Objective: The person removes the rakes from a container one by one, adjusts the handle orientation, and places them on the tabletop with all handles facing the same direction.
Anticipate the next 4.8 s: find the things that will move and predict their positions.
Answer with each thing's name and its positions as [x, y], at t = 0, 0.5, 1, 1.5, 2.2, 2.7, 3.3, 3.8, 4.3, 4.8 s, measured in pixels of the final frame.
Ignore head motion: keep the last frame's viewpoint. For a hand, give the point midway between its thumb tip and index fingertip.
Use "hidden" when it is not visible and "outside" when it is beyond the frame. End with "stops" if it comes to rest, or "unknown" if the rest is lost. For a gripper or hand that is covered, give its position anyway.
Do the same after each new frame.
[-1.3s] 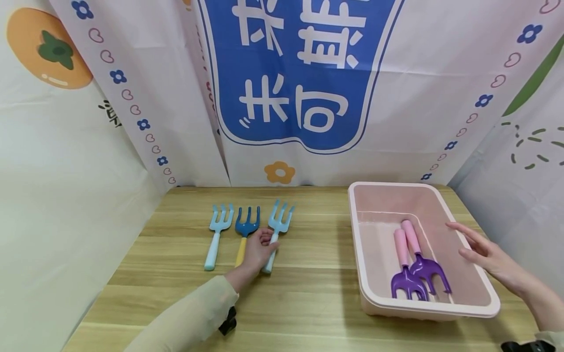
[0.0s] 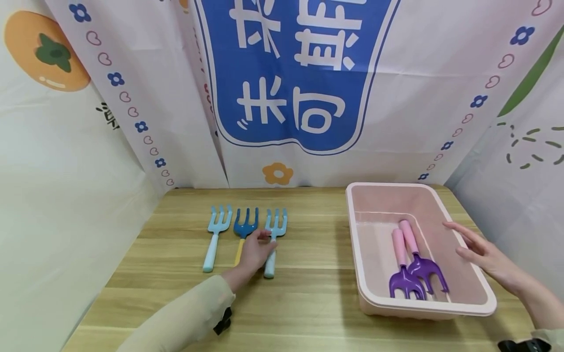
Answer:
purple rake with pink handle: [403, 267] [403, 267] [403, 267] [403, 267] [403, 267] [403, 267] [403, 267] [403, 268] [402, 268] [382, 262]
left hand: [266, 237] [280, 228] [306, 217] [345, 204] [384, 204] [401, 218] [405, 251] [404, 262] [401, 267] [385, 264]

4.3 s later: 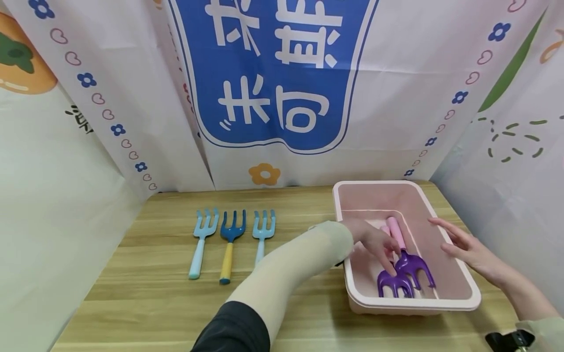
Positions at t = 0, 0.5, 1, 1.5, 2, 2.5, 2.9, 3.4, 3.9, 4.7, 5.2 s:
purple rake with pink handle: [389, 266] [369, 261] [360, 259] [357, 258] [359, 258] [366, 243] [362, 229] [348, 222] [318, 218] [292, 237] [290, 240]
left hand: [388, 265] [373, 263] [356, 259] [355, 257] [348, 251] [352, 238] [348, 228] [335, 225] [310, 222] [286, 238] [283, 240]

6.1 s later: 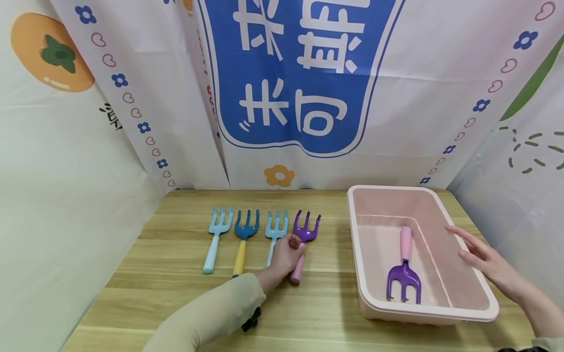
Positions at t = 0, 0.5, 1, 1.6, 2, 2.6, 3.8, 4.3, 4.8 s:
left hand: [295, 245] [298, 248] [297, 245] [307, 235] [330, 224] [362, 212] [406, 246] [408, 258] [406, 268]

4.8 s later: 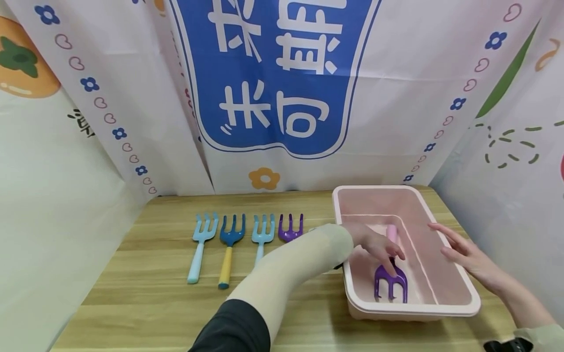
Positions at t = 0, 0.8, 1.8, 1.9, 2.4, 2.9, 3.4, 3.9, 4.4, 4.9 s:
purple rake with pink handle: [391, 260] [384, 259] [359, 257] [358, 257] [351, 259] [353, 260] [353, 262] [360, 255] [363, 233] [338, 209]
left hand: [392, 267] [386, 264] [369, 259] [365, 258] [359, 255] [355, 258] [346, 256] [349, 248] [349, 229] [325, 212]

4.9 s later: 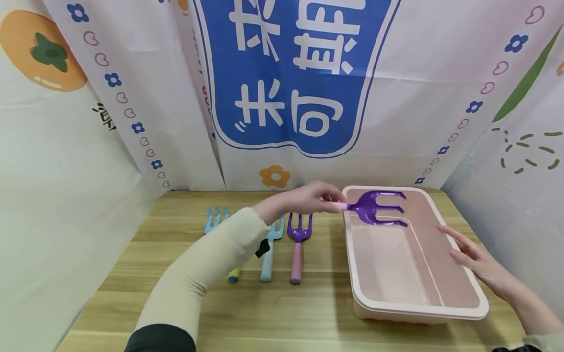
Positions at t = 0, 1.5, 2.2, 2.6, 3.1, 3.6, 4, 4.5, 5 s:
purple rake with pink handle: [350, 207] [265, 245] [233, 263] [225, 257] [200, 243] [181, 235] stops
left hand: [337, 210] [257, 246] [225, 265] [217, 257] [192, 243] [175, 234] [180, 235] stops

